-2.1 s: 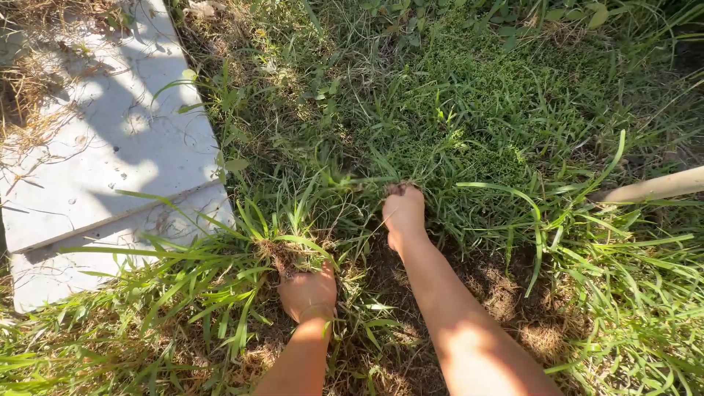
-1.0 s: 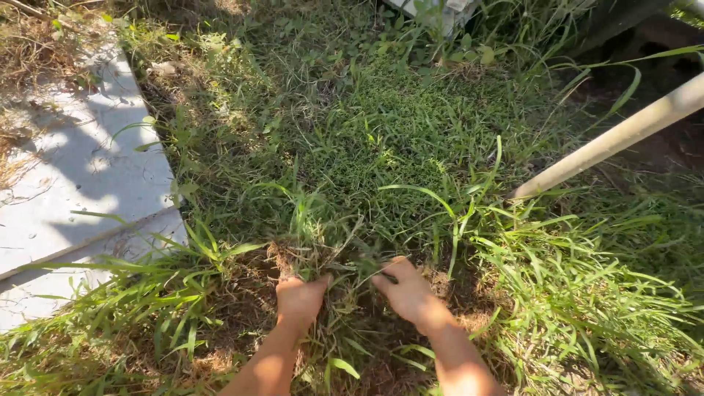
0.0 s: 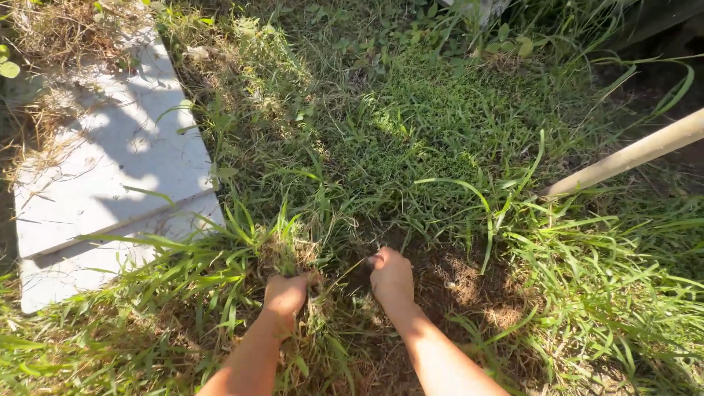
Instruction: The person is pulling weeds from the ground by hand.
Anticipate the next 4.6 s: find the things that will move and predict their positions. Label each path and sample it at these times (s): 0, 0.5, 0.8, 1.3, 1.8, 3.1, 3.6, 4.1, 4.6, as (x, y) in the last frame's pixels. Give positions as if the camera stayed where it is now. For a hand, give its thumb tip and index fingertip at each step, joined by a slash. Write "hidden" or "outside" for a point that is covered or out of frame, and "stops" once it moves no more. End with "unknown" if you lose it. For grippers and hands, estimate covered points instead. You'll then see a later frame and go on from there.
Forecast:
bunch of grassy weeds with roots: (295, 264) (298, 272) (321, 275) (355, 278) (334, 255) (332, 262) (332, 257) stops
left hand: (313, 276)/(305, 283) (314, 289)/(307, 293) (333, 296)/(342, 296) (360, 286)/(365, 299) (345, 261)/(342, 262) (350, 266)/(340, 291) (344, 265)/(342, 285) (334, 257)/(349, 261) (342, 267)/(329, 289)
right hand: (378, 257)/(379, 256) (358, 230)/(348, 233) (360, 254)/(346, 255) (404, 257)/(372, 255) (411, 254)/(420, 242) (424, 284)/(412, 286) (405, 234)/(412, 230) (416, 232)/(413, 224) (414, 227)/(407, 215)

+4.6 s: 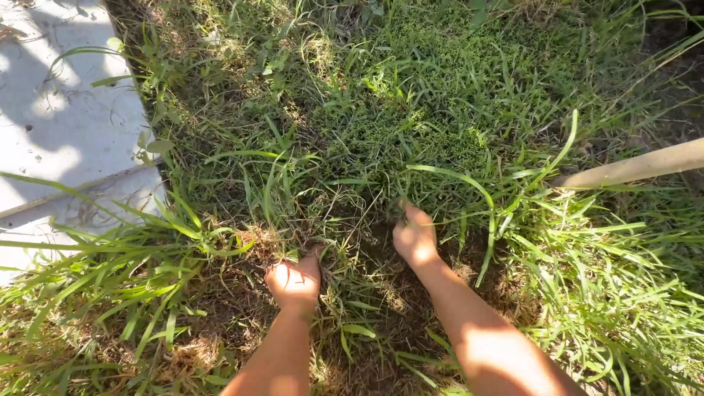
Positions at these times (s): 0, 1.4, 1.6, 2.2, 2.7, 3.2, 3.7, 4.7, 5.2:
bunch of grassy weeds with roots: (299, 245) (300, 251) (296, 249) (303, 256) (400, 246) (337, 245) (271, 272) (305, 251) (338, 236)
left hand: (313, 259)/(297, 282) (314, 256)/(297, 285) (315, 258)/(296, 287) (315, 256)/(306, 282) (409, 263)/(408, 259) (350, 262)/(348, 261) (273, 291)/(272, 292) (316, 272)/(303, 284) (346, 262)/(342, 256)
right hand: (400, 217)/(393, 201) (442, 236)/(429, 217) (446, 227)/(441, 211) (375, 306)/(369, 270) (433, 240)/(429, 243) (474, 262)/(460, 255) (429, 286)/(437, 274) (413, 343)/(406, 337) (428, 371)/(415, 357)

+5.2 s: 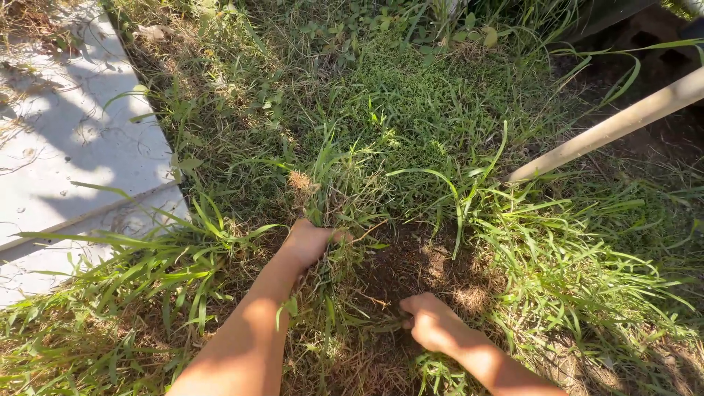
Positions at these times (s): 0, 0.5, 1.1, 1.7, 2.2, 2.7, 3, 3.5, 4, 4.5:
bunch of grassy weeds with roots: (332, 220) (370, 230) (302, 189) (265, 241) (264, 211) (267, 204) (269, 200) (266, 247) (266, 241) (267, 239)
left hand: (341, 237)/(336, 237) (385, 244)/(383, 249) (306, 179)/(308, 194) (264, 266)/(261, 266) (268, 239)/(265, 237) unknown
right hand: (413, 324)/(403, 317) (407, 223)/(401, 226) (382, 274)/(381, 270) (395, 262)/(397, 260) (395, 266)/(396, 266) (359, 209)/(369, 201) (357, 219)/(372, 210) (353, 225)/(359, 208) (365, 219)/(364, 212) (344, 217)/(351, 205)

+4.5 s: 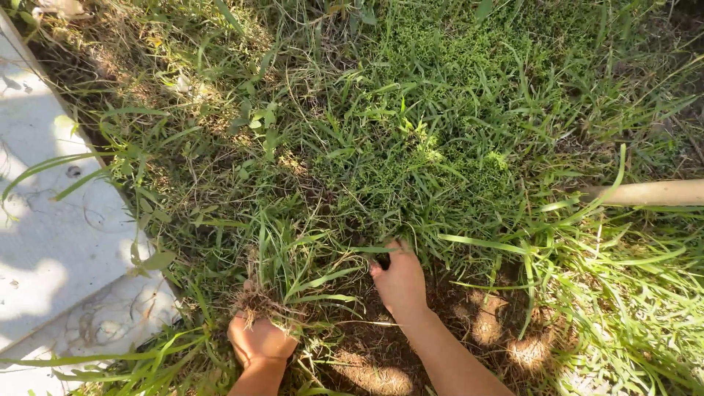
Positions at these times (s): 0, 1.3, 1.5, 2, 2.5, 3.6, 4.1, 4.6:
left hand: (245, 298)/(261, 275) (249, 290)/(262, 265) (247, 296)/(261, 270) (252, 285)/(268, 264) (258, 298)/(270, 274) (253, 298)/(264, 276) (245, 297)/(258, 274) (255, 293)/(268, 270)
right hand: (374, 262)/(383, 242) (408, 320)/(398, 313) (388, 259)/(382, 240) (386, 251)/(368, 227) (382, 243)/(368, 236) (386, 237)/(378, 233) (382, 222)/(371, 219) (390, 249)/(373, 237)

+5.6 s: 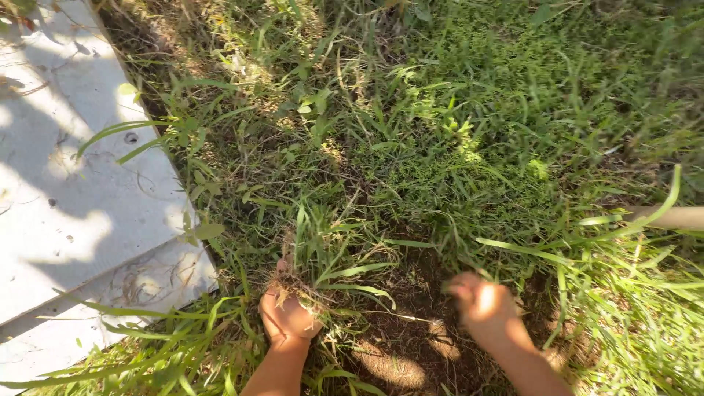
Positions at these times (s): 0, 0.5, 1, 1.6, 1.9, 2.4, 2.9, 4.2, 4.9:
bunch of grassy weeds with roots: (306, 282) (293, 272) (286, 270) (280, 270) (287, 269) (288, 268) (280, 268) (334, 253) (349, 252)
left hand: (278, 276)/(291, 256) (273, 259)/(286, 229) (252, 270)/(271, 244) (251, 272)/(276, 252) (256, 275)/(280, 254) (273, 264)/(287, 248) (282, 268)/(293, 254) (354, 256)/(340, 248) (367, 267)/(358, 264)
right hand: (457, 288)/(448, 278) (364, 254)/(369, 232) (364, 264)/(357, 230) (349, 226)/(343, 218) (361, 282)/(351, 261) (474, 307)/(465, 299) (488, 291)/(500, 276) (446, 256)/(450, 231) (464, 251)/(455, 222)

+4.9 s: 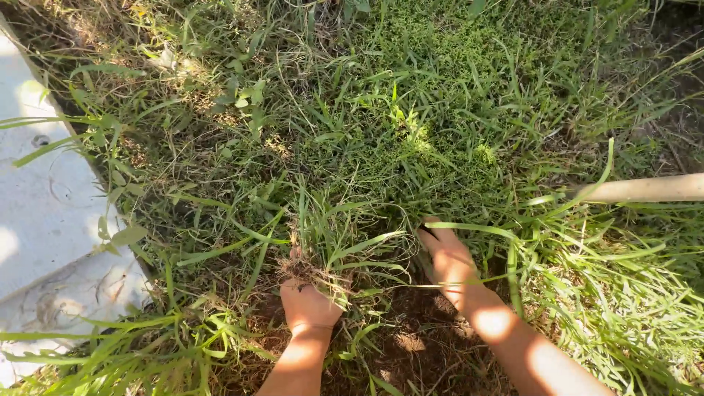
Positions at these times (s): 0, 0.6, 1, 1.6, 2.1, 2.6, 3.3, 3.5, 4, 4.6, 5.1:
bunch of grassy weeds with roots: (317, 267) (310, 267) (313, 269) (335, 264) (316, 249) (371, 231) (300, 290) (253, 292) (287, 267) (290, 264) (297, 267)
left hand: (335, 281)/(327, 279) (333, 280)/(324, 275) (329, 282)/(336, 288) (339, 290)/(340, 302) (342, 266)/(307, 276) (390, 226)/(378, 210) (325, 305)/(317, 275) (267, 301)/(278, 298) (309, 272)/(284, 276) (314, 269)/(305, 273) (319, 281)/(302, 281)
right hand: (428, 255)/(417, 227) (453, 201)/(448, 197) (469, 337)/(468, 337) (579, 245)/(594, 277) (439, 251)/(445, 263) (438, 196)/(421, 204) (438, 326)/(351, 338) (407, 350)/(395, 336) (447, 280)/(425, 266) (428, 254)/(421, 247) (428, 248)/(419, 235)

